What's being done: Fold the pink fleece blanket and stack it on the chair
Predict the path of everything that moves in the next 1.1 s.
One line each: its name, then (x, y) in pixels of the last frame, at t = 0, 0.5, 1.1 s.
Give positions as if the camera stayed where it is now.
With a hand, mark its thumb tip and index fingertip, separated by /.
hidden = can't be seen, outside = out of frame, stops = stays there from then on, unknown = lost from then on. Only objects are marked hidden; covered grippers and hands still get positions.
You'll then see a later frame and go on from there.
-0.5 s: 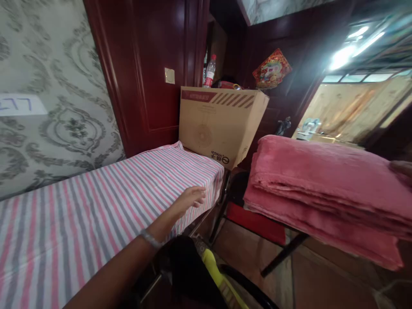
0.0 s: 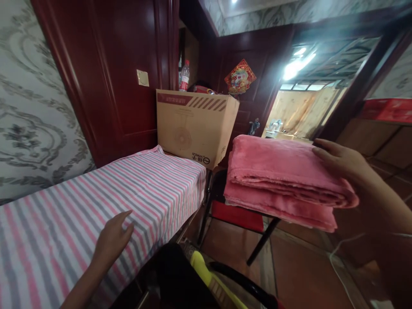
left hand: (133, 222)/(132, 214) (120, 242)/(119, 233) (103, 299)/(113, 273)
right hand: (311, 147)/(316, 141) (303, 148)/(308, 146) (172, 261)/(162, 265)

